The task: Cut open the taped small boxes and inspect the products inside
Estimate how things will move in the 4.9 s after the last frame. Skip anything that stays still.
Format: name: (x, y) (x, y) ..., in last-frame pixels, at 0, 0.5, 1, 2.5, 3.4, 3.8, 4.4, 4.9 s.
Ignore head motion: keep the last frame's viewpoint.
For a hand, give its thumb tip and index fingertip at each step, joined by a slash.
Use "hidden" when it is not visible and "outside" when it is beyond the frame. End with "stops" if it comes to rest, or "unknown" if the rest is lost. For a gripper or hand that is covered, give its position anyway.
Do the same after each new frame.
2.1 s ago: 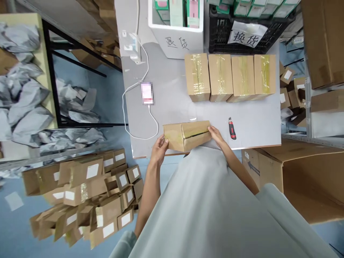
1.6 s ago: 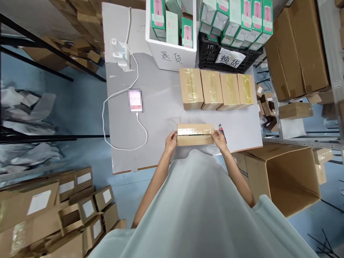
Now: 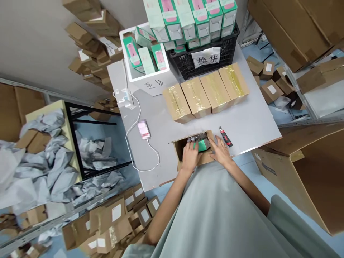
small taped cardboard box: (196, 150) (194, 150) (192, 151) (100, 250) stops
green and pink product box: (200, 145) (195, 146) (194, 145) (90, 184) (85, 164) (72, 178) (76, 180) (88, 182)
left hand: (199, 152)/(199, 143) (204, 150)/(202, 144) (193, 151)/(197, 145) outside/(48, 145) (115, 193)/(127, 158) (111, 204)/(113, 172) (106, 204)/(118, 170) (105, 208)/(124, 174)
right hand: (210, 154)/(207, 138) (211, 155)/(207, 138) (210, 154)/(206, 136) (130, 192)/(139, 161) (120, 190)/(142, 149) (93, 206)/(126, 148) (104, 199)/(121, 162) (106, 200)/(132, 153)

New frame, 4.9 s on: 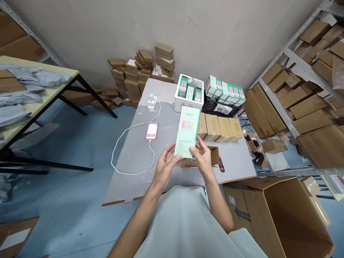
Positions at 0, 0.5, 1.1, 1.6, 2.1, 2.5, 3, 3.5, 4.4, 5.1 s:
green and pink product box: (188, 132) (184, 133) (192, 138) (192, 138) (195, 143) (192, 143) (190, 143) (187, 148) (178, 159) (175, 161)
left hand: (182, 154)/(178, 145) (182, 153)/(176, 147) (184, 157)/(178, 150) (187, 158)/(180, 150) (187, 159)/(181, 151) (187, 160)/(182, 153) (183, 164)/(175, 154) (175, 165)/(173, 155) (166, 148)/(173, 150) (188, 138)/(193, 140)
right hand: (188, 147)/(194, 134) (188, 147)/(192, 135) (193, 150)/(201, 134) (194, 150)/(200, 134) (197, 150)/(206, 134) (195, 150)/(201, 133) (188, 147)/(203, 129) (190, 145)/(204, 125) (172, 171)/(176, 163) (177, 163)/(165, 171)

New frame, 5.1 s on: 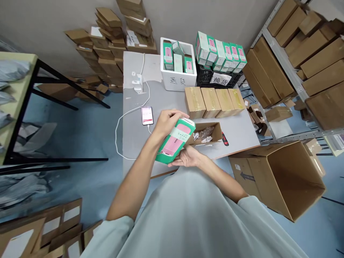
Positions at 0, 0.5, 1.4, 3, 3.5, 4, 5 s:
small taped cardboard box: (205, 134) (205, 134) (205, 134) (201, 137) (174, 165) outside outside
green and pink product box: (175, 141) (188, 136) (182, 110) (181, 52) (181, 52) hidden hidden
left hand: (182, 116)/(188, 118) (184, 132)/(180, 120) (184, 114)/(175, 110) (184, 135)/(187, 140) (146, 186)/(155, 180) outside outside
right hand: (177, 143)/(167, 152) (194, 126)/(192, 127) (186, 117)/(189, 112) (213, 134)/(211, 137) (184, 160)/(184, 163) unknown

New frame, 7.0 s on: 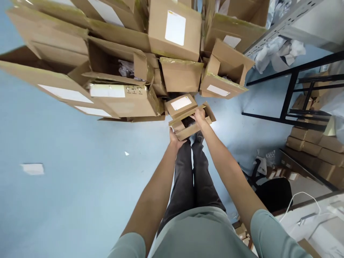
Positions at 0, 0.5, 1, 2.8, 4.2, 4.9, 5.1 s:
small taped cardboard box: (191, 123) (176, 91) (177, 101) (184, 103) stops
left hand: (171, 125)/(179, 126) (156, 103)/(165, 104) (163, 111)/(169, 114) (192, 138)/(191, 136) (185, 131)/(178, 132) outside outside
right hand: (194, 109)/(192, 104) (181, 71)/(178, 69) (203, 107)/(209, 106) unknown

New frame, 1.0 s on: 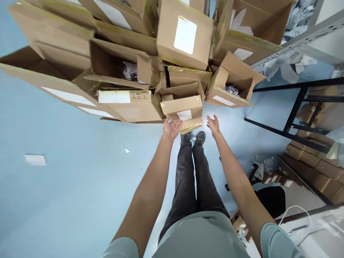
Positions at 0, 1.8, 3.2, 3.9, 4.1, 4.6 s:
left hand: (167, 117)/(172, 119) (193, 141)/(192, 139) (191, 155)/(184, 155) outside outside (291, 238)/(294, 227)

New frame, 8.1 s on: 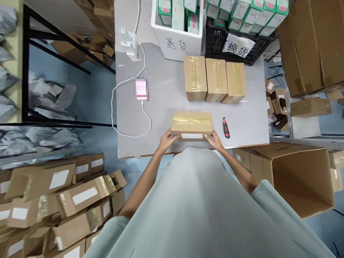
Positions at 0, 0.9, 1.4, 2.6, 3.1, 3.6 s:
left hand: (179, 135)/(178, 129) (173, 135)/(179, 136) (177, 132)/(176, 131) (181, 134)/(180, 135) (178, 143)/(177, 137) (176, 131)/(176, 130)
right hand: (205, 134)/(205, 129) (208, 140)/(207, 134) (208, 126)/(211, 134) (207, 129)/(212, 138) (211, 141)/(210, 134) (212, 124)/(216, 134)

